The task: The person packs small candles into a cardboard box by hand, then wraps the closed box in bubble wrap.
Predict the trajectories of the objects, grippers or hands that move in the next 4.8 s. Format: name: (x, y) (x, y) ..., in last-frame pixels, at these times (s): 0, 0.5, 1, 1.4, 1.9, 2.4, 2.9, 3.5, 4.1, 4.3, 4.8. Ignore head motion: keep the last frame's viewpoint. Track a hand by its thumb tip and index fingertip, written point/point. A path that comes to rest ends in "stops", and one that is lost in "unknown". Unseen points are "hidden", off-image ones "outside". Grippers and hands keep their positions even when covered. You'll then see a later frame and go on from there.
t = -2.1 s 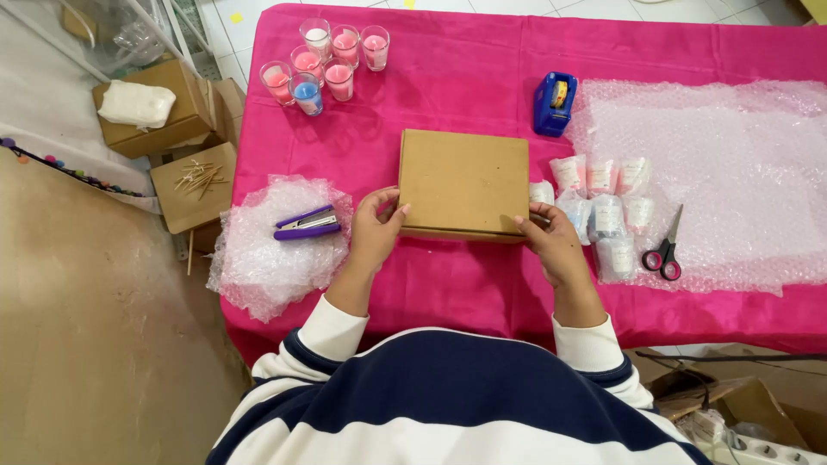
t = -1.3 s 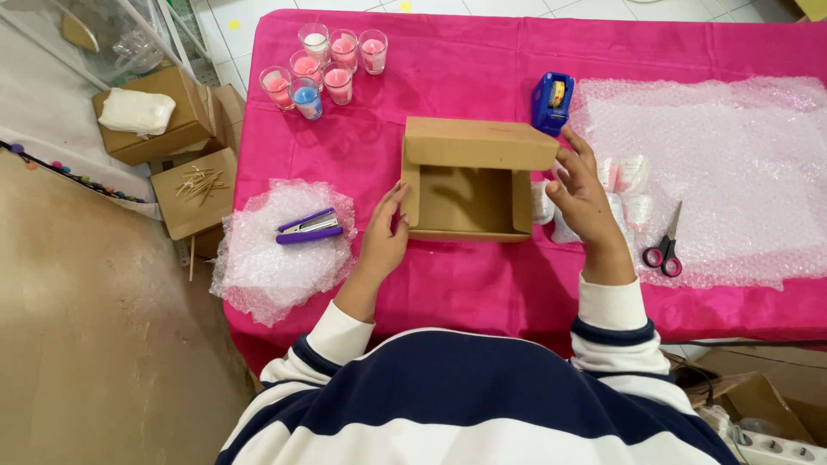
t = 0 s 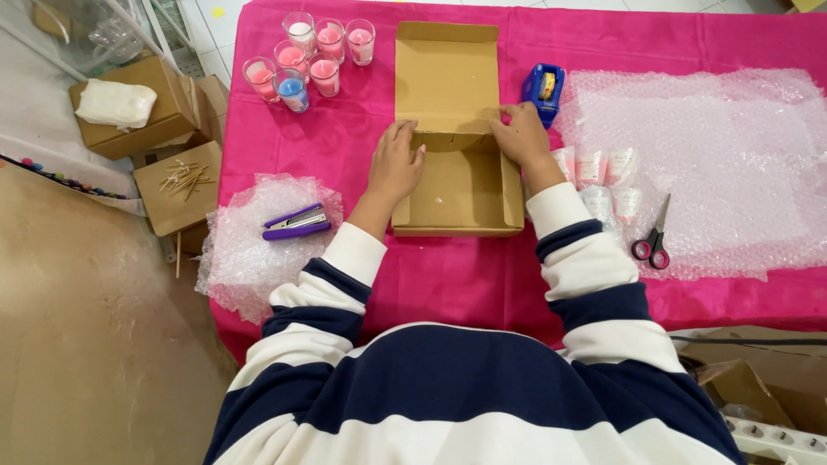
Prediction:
bubble-wrapped pink candle: (562, 165) (562, 165) (562, 165) (562, 165) (562, 165) (557, 166) (553, 146) (468, 174) (446, 175) (433, 177) (413, 165)
left hand: (421, 149)/(415, 124) (409, 156)/(411, 117) (381, 144)/(372, 120) (406, 160)/(372, 127) (394, 171)/(366, 137) (393, 171)/(367, 140) (400, 168)/(364, 133) (464, 208)/(446, 148) (395, 175)/(388, 133) (392, 184)/(391, 146) (398, 180)/(392, 144)
right hand: (492, 121)/(499, 109) (508, 191)/(519, 167) (546, 191)/(548, 170) (538, 190)/(540, 178) (567, 164)/(587, 155) (545, 173)/(577, 167) (544, 153)/(574, 145) (483, 175)/(487, 164) (448, 186)/(463, 167) (434, 186)/(450, 166) (412, 174)/(429, 158)

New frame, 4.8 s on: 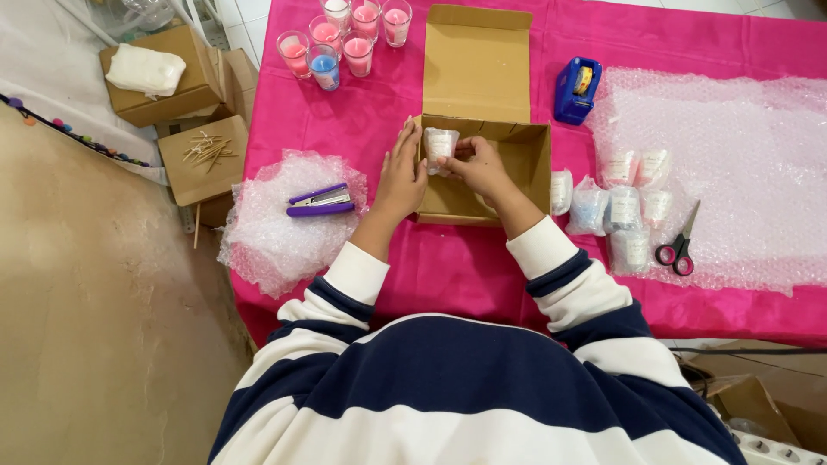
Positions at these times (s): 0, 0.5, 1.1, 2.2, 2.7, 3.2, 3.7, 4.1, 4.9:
bubble-wrapped pink candle: (619, 168) (619, 168) (619, 168) (619, 168) (619, 168) (618, 168) (596, 170) (561, 168) (525, 173)
left hand: (423, 163)/(420, 126) (423, 163)/(422, 124) (421, 165)/(420, 125) (570, 155)/(573, 130) (612, 177)/(621, 151) (614, 158)/(614, 153) (576, 162)/(579, 150) (542, 183)/(535, 170) (505, 178)/(501, 171)
right hand: (438, 158)/(455, 144) (434, 152)/(451, 142) (428, 161)/(447, 143) outside outside (703, 281)/(704, 272) (607, 191)/(637, 172) (589, 190)/(576, 188) (552, 186)/(543, 182)

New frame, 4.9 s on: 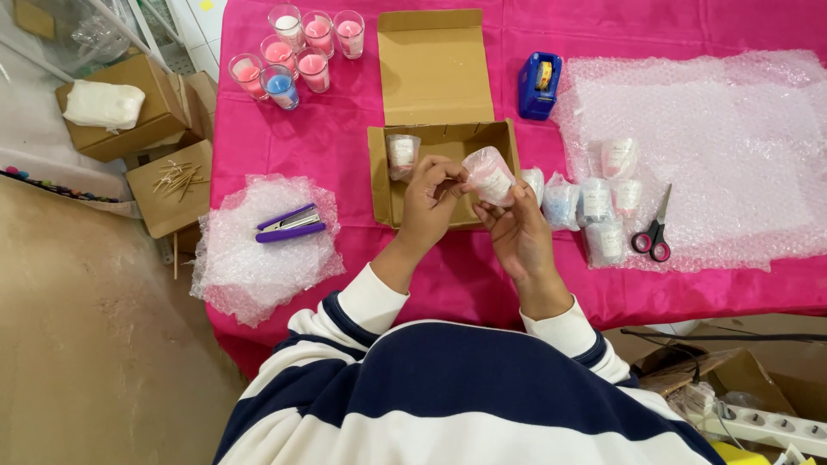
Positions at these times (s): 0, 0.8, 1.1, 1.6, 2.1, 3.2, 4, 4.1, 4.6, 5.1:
bubble-wrapped pink candle: (490, 176) (457, 159) (443, 159) (430, 157) stops
bubble-wrapped pale pink candle: (627, 196) (627, 196) (627, 196) (627, 196) (627, 196) (627, 196) (628, 193) (631, 188) (568, 181) (484, 207)
left hand: (470, 182)/(466, 176) (401, 196)/(384, 150) (395, 204)/(398, 160) (396, 203)/(384, 146) (395, 204)/(390, 149) (402, 177)/(382, 143) (411, 177)/(400, 156) (413, 177)/(400, 157) (462, 193)/(459, 163) (473, 218)/(471, 195)
right hand: (518, 187)/(510, 182) (458, 158)/(481, 136) (441, 152)/(457, 139) (427, 166)/(442, 137) (436, 173)/(439, 138) (500, 194)/(503, 197) (614, 190)/(648, 185) (617, 189)/(652, 183) (564, 183)/(602, 155) (478, 221)/(505, 175)

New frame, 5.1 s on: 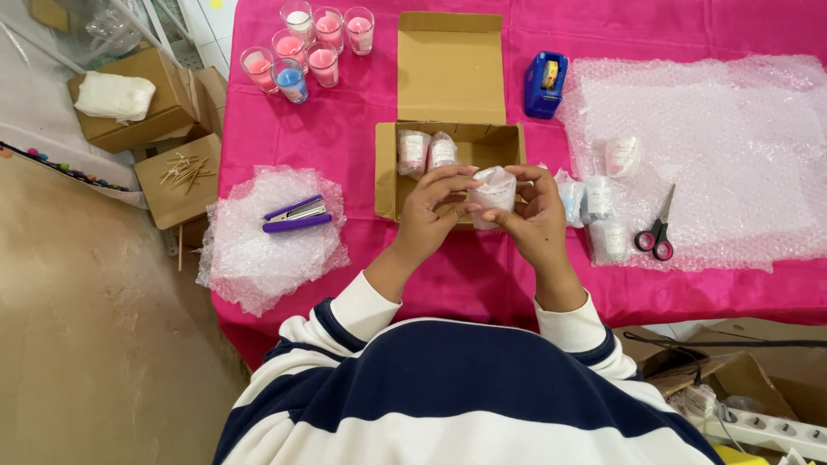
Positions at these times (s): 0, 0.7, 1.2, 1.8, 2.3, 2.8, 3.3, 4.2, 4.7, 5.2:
bubble-wrapped pale pink candle: (492, 196) (461, 159) (467, 160) (477, 145) (467, 152) stops
bubble-wrapped pink and white candle: (623, 156) (623, 156) (623, 156) (623, 156) (623, 156) (623, 156) (623, 156) (623, 156) (621, 155) (578, 134)
left hand: (481, 207)/(479, 184) (442, 159)/(434, 153) (453, 158)/(442, 134) (445, 192)/(448, 158) (444, 192)/(445, 157) (444, 192)/(444, 157) (453, 189)/(448, 149) (462, 211)/(467, 168) (461, 211)/(466, 170) (472, 183)/(476, 156)
right hand: (485, 211)/(513, 166) (480, 184)/(486, 148) (474, 183)/(489, 160) (479, 150)/(496, 141) (472, 158)/(489, 147) (472, 170)/(483, 147) (470, 169)/(478, 146) (517, 154)/(543, 111) (605, 164)/(638, 160) (565, 155)/(601, 134)

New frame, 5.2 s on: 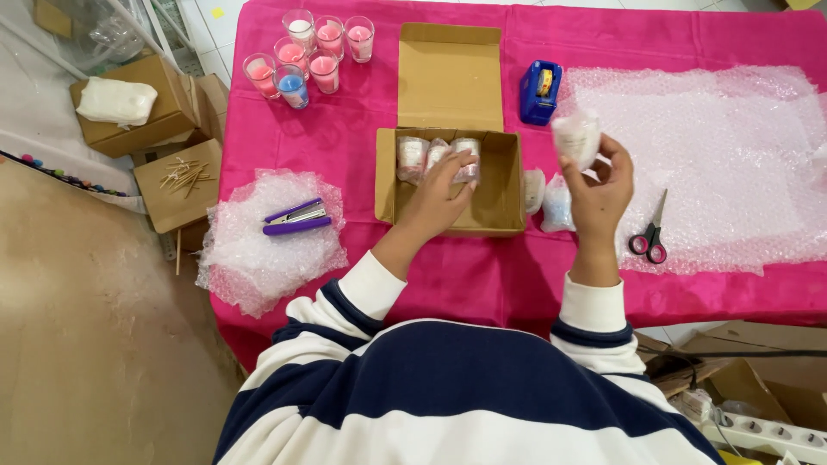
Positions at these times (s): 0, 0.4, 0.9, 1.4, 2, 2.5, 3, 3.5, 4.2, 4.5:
bubble-wrapped pink and white candle: (576, 138) (486, 165) (476, 171) (492, 171) (475, 130) (473, 142) (493, 149) (489, 155) stops
left hand: (473, 187)/(477, 160) (480, 179)/(469, 159) (472, 190)/(460, 144) (462, 191)/(461, 154) (473, 164)/(448, 141) (453, 172)/(455, 146) (461, 198)/(461, 163) (461, 200)/(461, 165) (457, 202)/(460, 166) (456, 204)/(460, 166)
right hand: (564, 159)/(599, 139) (474, 195)/(511, 161) (486, 191)/(492, 166) (506, 178)/(512, 148) (480, 145)/(494, 105) (471, 145)/(489, 128) (487, 158)/(510, 131) (489, 174)/(496, 145) (504, 168)/(507, 163) (498, 168)/(501, 160)

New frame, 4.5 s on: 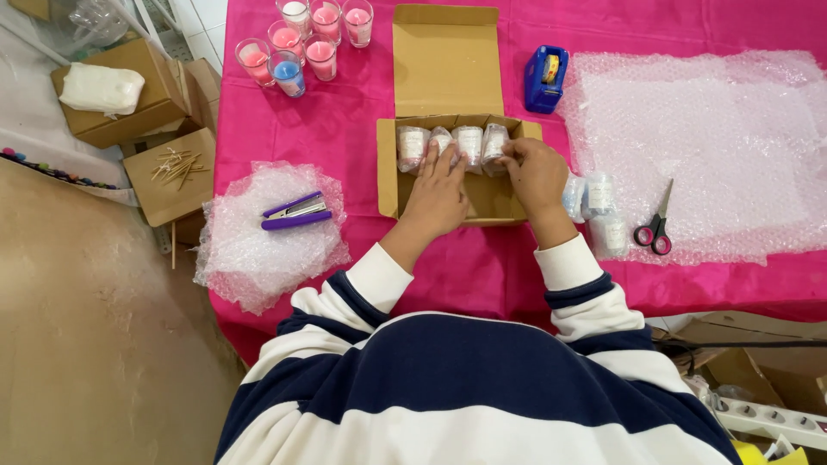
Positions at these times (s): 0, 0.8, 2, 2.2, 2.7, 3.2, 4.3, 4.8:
bubble-wrapped white candle: hidden hidden (581, 157) (581, 159) (489, 175) (487, 180) (468, 177) (425, 183)
left hand: (461, 198)/(464, 159) (405, 183)/(394, 131) (418, 172)/(412, 134) (460, 175)/(464, 151) (482, 186)/(478, 171) (492, 202)/(479, 168) (457, 158)/(443, 141) (396, 180)/(400, 145)
right hand: (503, 159)/(507, 151) (505, 161)/(533, 132) (565, 178)/(606, 141) (542, 180)/(604, 137) (486, 232)/(521, 140) (501, 184)/(508, 160) (483, 186)/(475, 173) (430, 194)/(434, 179)

